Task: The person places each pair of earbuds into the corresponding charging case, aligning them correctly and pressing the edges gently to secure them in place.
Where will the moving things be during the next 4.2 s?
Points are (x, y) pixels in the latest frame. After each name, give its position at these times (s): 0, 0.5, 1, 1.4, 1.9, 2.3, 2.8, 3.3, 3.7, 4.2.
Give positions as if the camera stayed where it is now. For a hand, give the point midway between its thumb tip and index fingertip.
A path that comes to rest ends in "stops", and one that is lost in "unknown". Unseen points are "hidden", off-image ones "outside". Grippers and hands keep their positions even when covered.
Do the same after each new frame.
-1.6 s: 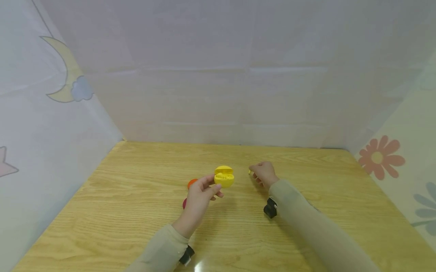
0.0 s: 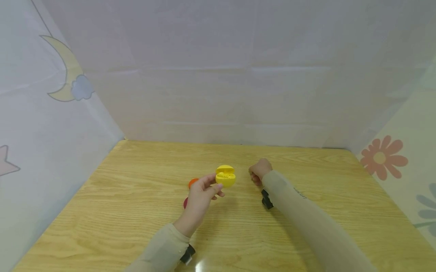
right hand: (258, 170) (257, 174) (257, 174) (260, 175) (259, 176) (259, 177) (258, 179) (257, 180) (255, 181) unknown

